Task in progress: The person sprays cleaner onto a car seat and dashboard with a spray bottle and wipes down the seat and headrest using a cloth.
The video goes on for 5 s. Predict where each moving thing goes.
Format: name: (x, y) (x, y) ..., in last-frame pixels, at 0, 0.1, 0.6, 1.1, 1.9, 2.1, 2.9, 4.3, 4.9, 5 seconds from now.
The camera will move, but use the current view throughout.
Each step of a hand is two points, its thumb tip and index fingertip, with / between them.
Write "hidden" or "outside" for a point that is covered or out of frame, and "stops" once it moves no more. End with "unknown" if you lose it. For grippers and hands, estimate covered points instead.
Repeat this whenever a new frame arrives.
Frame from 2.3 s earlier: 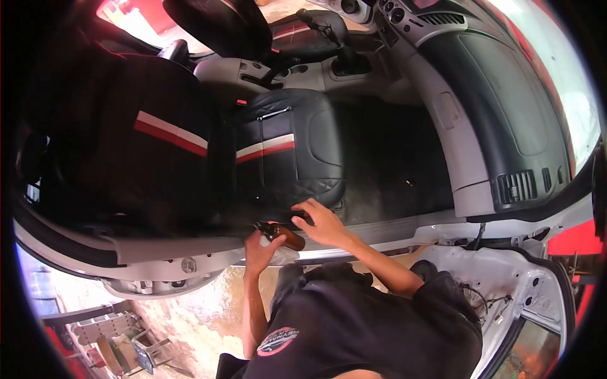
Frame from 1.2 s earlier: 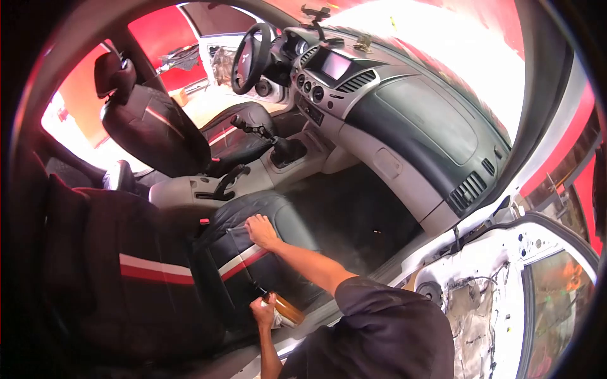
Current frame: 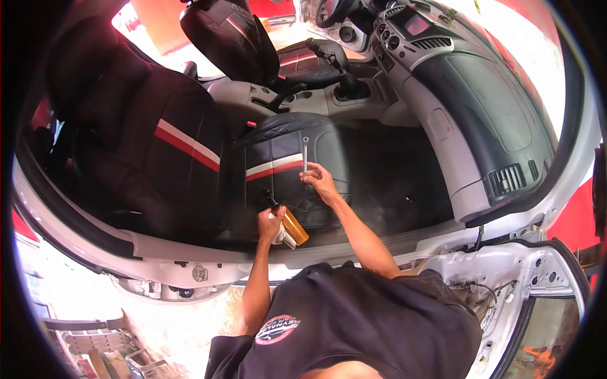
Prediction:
silver wrench: (305, 157) (305, 158) (306, 155) (306, 155) (309, 153) (309, 155) (311, 112) (352, 99) stops
right hand: (304, 178)/(305, 164) (304, 178)/(305, 164) (305, 177)/(305, 163) (305, 176)/(306, 163) (305, 174)/(308, 159) (306, 175)/(310, 159) (309, 136)/(312, 120) (339, 144)/(340, 124) (344, 141)/(337, 131) (342, 136)/(336, 126)

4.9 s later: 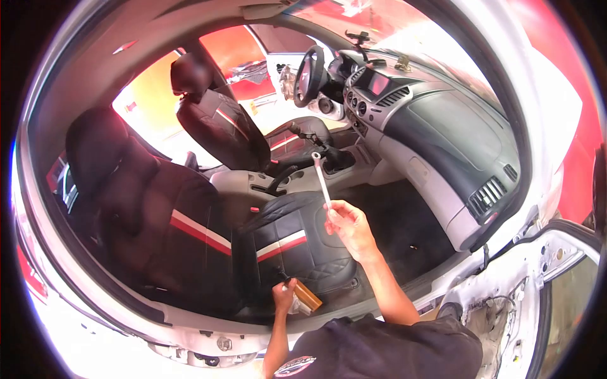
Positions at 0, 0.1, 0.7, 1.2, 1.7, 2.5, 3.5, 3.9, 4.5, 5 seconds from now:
amber spray bottle with black trigger: (304, 295) (304, 295) (305, 294) (304, 294) (305, 295) (306, 295) (304, 293) (306, 291) (325, 304) (322, 316)
white cloth: (299, 306) (299, 306) (299, 306) (299, 306) (300, 306) (302, 305) (300, 302) (305, 305) (317, 321) (328, 339)
silver wrench: (322, 183) (323, 183) (296, 139) (273, 115) (251, 119) (285, 154) (277, 143) hidden hidden hidden
left hand: (294, 280)/(293, 286) (294, 280)/(293, 285) (295, 280)/(293, 285) (295, 280)/(293, 286) (296, 280)/(294, 284) (297, 282)/(294, 286) (294, 280)/(294, 284) (304, 285)/(299, 282) (319, 309)/(316, 298) (331, 319)/(329, 312)
right hand: (329, 214)/(323, 207) (326, 210)/(321, 203) (301, 176)/(291, 161) (278, 148)/(267, 142) (265, 141)/(262, 144) (294, 158)/(295, 161) (299, 255)/(300, 255) (284, 280)/(288, 265) (314, 288)/(313, 281) (314, 316)/(310, 301)

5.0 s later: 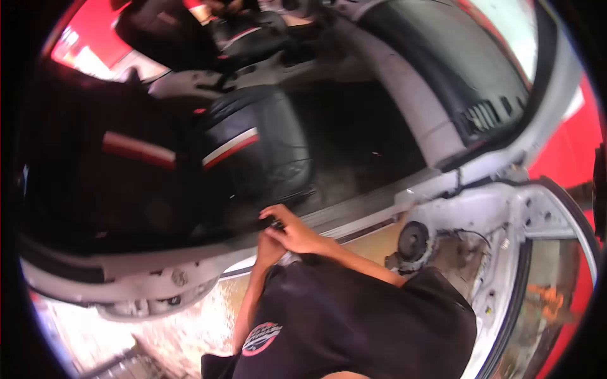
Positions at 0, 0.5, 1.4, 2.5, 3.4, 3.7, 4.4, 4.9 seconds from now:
amber spray bottle with black trigger: (279, 231) (270, 226) (260, 243) (266, 199) stops
white cloth: (287, 258) (279, 249) (278, 264) (272, 222) stops
gray glove box door: (387, 68) (387, 68) (387, 68) (395, 73) (368, 96) (372, 101) stops
left hand: (289, 234)/(286, 225) (278, 226)/(267, 217) (275, 241)/(260, 242) (270, 194)/(263, 195) (267, 194)/(263, 196) stops
right hand: (269, 233)/(263, 214) (353, 160)/(348, 157) (374, 168)/(378, 166) (402, 65)/(393, 68) (368, 93)/(355, 92) (340, 113)/(338, 108) (408, 106)/(411, 97) (387, 84)/(390, 78)

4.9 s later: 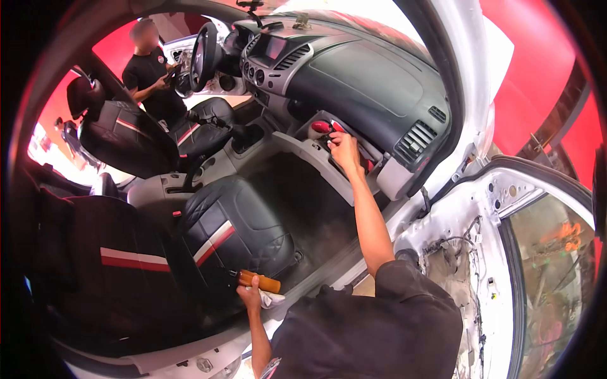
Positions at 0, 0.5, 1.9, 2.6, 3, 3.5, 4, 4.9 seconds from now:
amber spray bottle with black trigger: (259, 281) (259, 281) (260, 283) (272, 284) (274, 295) (276, 286) (222, 265) (70, 227)
white cloth: (269, 298) (269, 299) (270, 299) (284, 305) (285, 313) (284, 308) (221, 274) (219, 273)
gray glove box door: (318, 163) (318, 163) (330, 133) stops
left hand: (255, 276)/(254, 275) (256, 276)/(254, 275) (255, 278)/(252, 278) (282, 283)/(270, 277) (283, 294)/(262, 283) (275, 289)/(264, 282) (232, 272)/(215, 266) (230, 274)/(215, 268)
right hand: (328, 143)/(330, 136) (300, 182)/(298, 184) (332, 138)/(335, 144) (248, 281)/(240, 268) (247, 291)/(237, 282) (251, 268)/(242, 262) (194, 245)/(184, 238) (34, 203)/(37, 206)

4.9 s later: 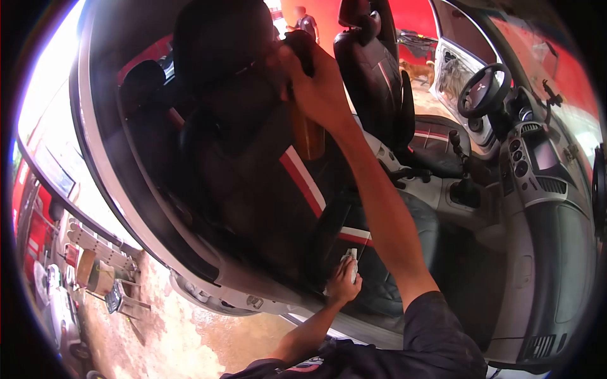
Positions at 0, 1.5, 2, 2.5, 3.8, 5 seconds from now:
amber spray bottle with black trigger: (307, 118) (328, 232) (340, 227) (311, 214) (352, 257) (351, 319)
white cloth: (351, 264) (346, 265) (252, 162) (218, 64) (261, 207) (306, 345)
left hand: (357, 274)/(354, 259) (349, 267)/(346, 259) (249, 119)/(225, 119) (223, 33)/(239, 27) (220, 181)/(230, 173) (318, 334)/(319, 330)
right hand: (282, 50)/(278, 55) (309, 192)/(306, 189) (321, 182)/(319, 175) (297, 157)/(295, 157) (337, 218)/(334, 221) (327, 291)/(330, 290)

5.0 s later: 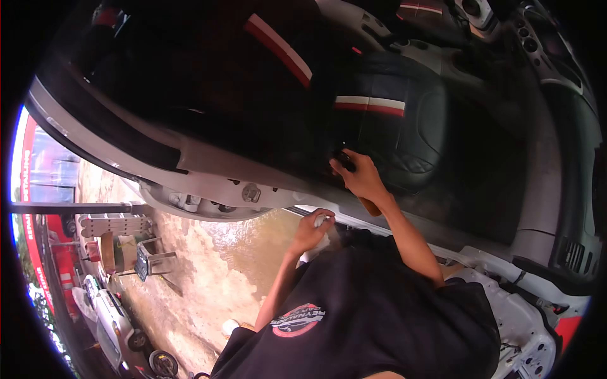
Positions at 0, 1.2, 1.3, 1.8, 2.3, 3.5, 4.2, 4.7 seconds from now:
amber spray bottle with black trigger: (364, 194) (408, 230) (414, 235) (431, 233) (439, 205) (435, 111) (398, 98) (379, 112)
white cloth: (321, 237) (328, 231) (329, 229) (332, 229) (335, 205) (349, 142) stops
left hand: (330, 220)/(332, 216) (339, 211)/(339, 209) (340, 212)/(340, 209) (343, 210)/(343, 208) (343, 186)/(342, 184) (355, 138)/(350, 137) stops
right hand: (330, 162)/(334, 162) (403, 194)/(404, 199) (414, 200)/(414, 205) (440, 197)/(435, 205) (449, 156)/(440, 170) (426, 56)/(425, 79) (374, 50)/(381, 74) (344, 71)/(356, 95)

